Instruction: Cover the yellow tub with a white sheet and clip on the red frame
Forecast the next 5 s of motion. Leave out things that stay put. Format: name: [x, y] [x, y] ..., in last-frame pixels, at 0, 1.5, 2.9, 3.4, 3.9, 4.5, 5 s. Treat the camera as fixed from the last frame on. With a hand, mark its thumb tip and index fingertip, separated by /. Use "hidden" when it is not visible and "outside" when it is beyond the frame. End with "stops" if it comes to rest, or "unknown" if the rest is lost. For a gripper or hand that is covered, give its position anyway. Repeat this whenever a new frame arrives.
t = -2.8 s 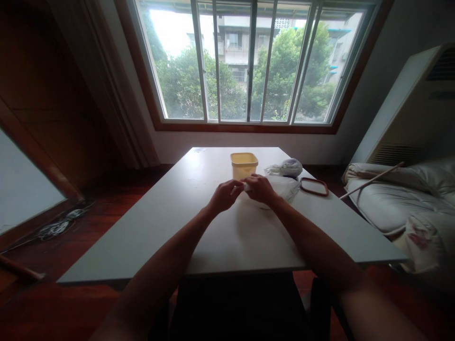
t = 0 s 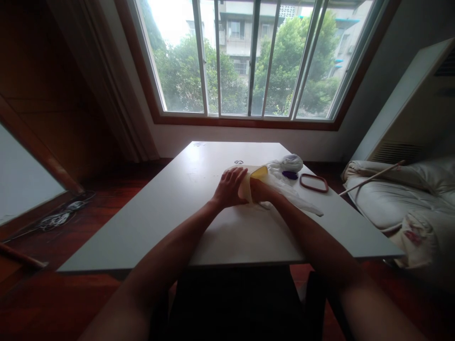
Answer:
yellow plastic tub: [247, 184] [233, 174] [244, 188] [245, 185] [237, 176] [241, 181] [241, 181]
white plastic sheet: [279, 189] [258, 169] hidden [254, 180] [236, 169] [238, 167] [242, 165]
left hand: [249, 200]/[247, 170] [239, 190]/[223, 159] [252, 201]/[248, 170] [251, 197]/[248, 169] [242, 187]/[232, 167] [232, 183]/[221, 155] [217, 173]/[220, 176]
right hand: [244, 186]/[240, 184] [274, 160]/[277, 156] unknown

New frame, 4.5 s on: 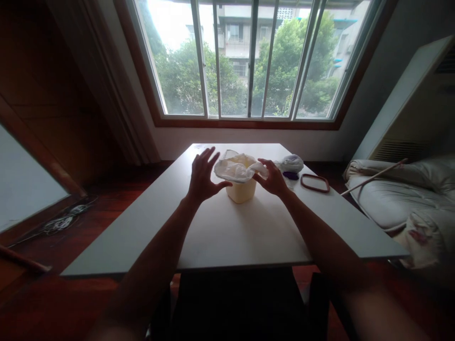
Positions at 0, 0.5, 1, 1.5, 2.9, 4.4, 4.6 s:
yellow plastic tub: [240, 184] [240, 184] [240, 184] [240, 180] [245, 175] [251, 184] [252, 184]
white plastic sheet: [238, 169] [242, 166] [240, 172] [245, 174] [246, 175] [243, 186] [247, 185]
left hand: [232, 184]/[221, 157] [217, 175]/[220, 178] [216, 169]/[219, 171] [234, 189]/[223, 166] [243, 196]/[224, 163] [229, 177]/[226, 162] [244, 199]/[234, 162]
right hand: [252, 175]/[257, 160] [272, 168]/[267, 163] [265, 181]/[261, 168] [270, 165]/[257, 162] [259, 197]/[251, 185] [259, 172]/[260, 175] [260, 172]/[260, 173]

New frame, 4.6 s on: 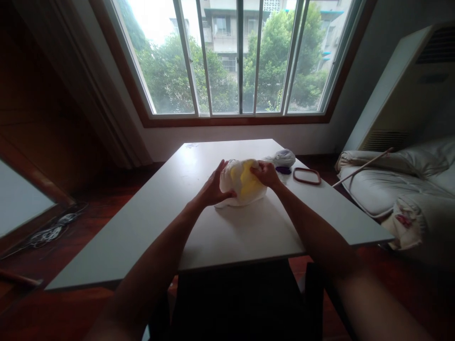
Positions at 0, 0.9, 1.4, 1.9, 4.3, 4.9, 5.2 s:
yellow plastic tub: [243, 181] [244, 177] [248, 183] [246, 180] [230, 176] stops
red rectangular frame: [306, 175] [306, 175] [306, 175] [306, 175] [307, 175] [305, 164] [292, 139]
left hand: [237, 197]/[224, 160] [236, 197]/[228, 163] [242, 200]/[241, 169] [240, 198]/[235, 166] [225, 176]/[223, 166] stops

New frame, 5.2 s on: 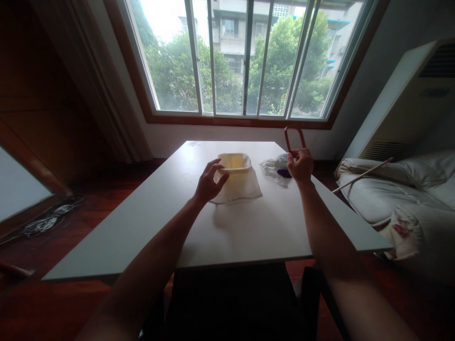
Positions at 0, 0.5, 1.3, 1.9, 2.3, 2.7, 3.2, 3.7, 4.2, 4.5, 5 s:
red rectangular frame: [295, 143] [241, 149] [234, 159] [234, 160] [236, 162] [239, 160] [249, 151] [236, 160] [236, 160] [235, 156] [233, 157]
left hand: [228, 175]/[225, 169] [229, 177]/[218, 156] [228, 175]/[221, 159] [225, 172]/[222, 164] [225, 172]/[223, 166] [229, 175]/[222, 159] [231, 176]/[226, 170] [232, 176]/[221, 158] [230, 175]/[227, 163] [229, 174]/[224, 159] [228, 173]/[222, 158]
right hand: [290, 154]/[290, 153] [253, 167]/[250, 165] [251, 169]/[246, 164] [251, 169]/[246, 161] [255, 166]/[249, 158] [259, 163]/[253, 160] [265, 157]/[262, 155] [241, 174]/[236, 169] [251, 167]/[251, 159] [249, 167]/[250, 162] [247, 169]/[247, 158]

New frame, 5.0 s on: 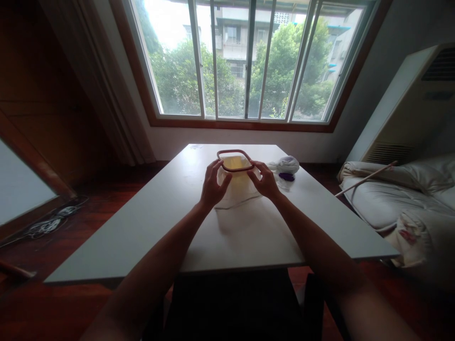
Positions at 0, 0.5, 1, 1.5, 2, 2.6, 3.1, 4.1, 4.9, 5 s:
white plastic sheet: [237, 187] [237, 187] [237, 187] [238, 192] [240, 196] [239, 197] [238, 194] [240, 191] [244, 183] [246, 183]
red rectangular frame: [235, 161] [236, 163] [236, 163] [237, 169] [242, 178] [242, 178] [239, 174] [239, 169] [242, 164] [245, 163]
right hand: [249, 172]/[249, 161] [249, 172]/[250, 162] [249, 172]/[250, 164] [254, 171]/[255, 172] [256, 167]/[255, 161] [255, 167]/[250, 158] [253, 165]/[249, 157] [253, 167]/[248, 160] [253, 175]/[249, 170] [256, 174]/[251, 170]

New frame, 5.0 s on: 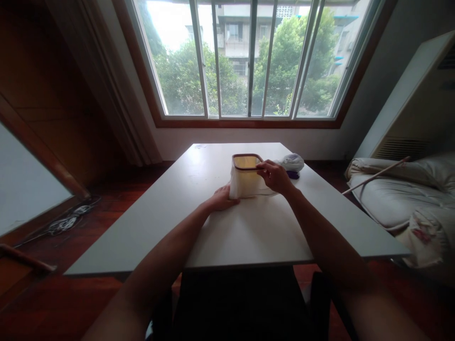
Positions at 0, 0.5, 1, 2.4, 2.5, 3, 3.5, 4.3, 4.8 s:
yellow plastic tub: [247, 175] [290, 163] [306, 168] [309, 169] [309, 169] [309, 169] [316, 169] [258, 153] [237, 173]
white plastic sheet: [250, 182] [286, 168] [301, 172] [309, 174] [309, 174] [309, 174] [319, 174] [263, 152] [233, 178]
red rectangular frame: [248, 162] [291, 148] [310, 156] [312, 156] [312, 156] [312, 156] [313, 156] [258, 151] [241, 168]
left hand: [240, 202]/[236, 186] [240, 202]/[236, 191] [240, 202]/[236, 192] [232, 191]/[226, 183] [231, 191]/[226, 184] [232, 192]/[227, 184] [231, 193]/[228, 186] [235, 187]/[223, 165] [238, 194]/[221, 161]
right hand: [259, 172]/[254, 168] [305, 158]/[301, 153] [325, 166]/[321, 160] [250, 189]/[256, 182] [250, 189]/[256, 182] [251, 190]/[256, 183] [292, 160]/[296, 151] [265, 171]/[263, 170] [255, 185]/[253, 184]

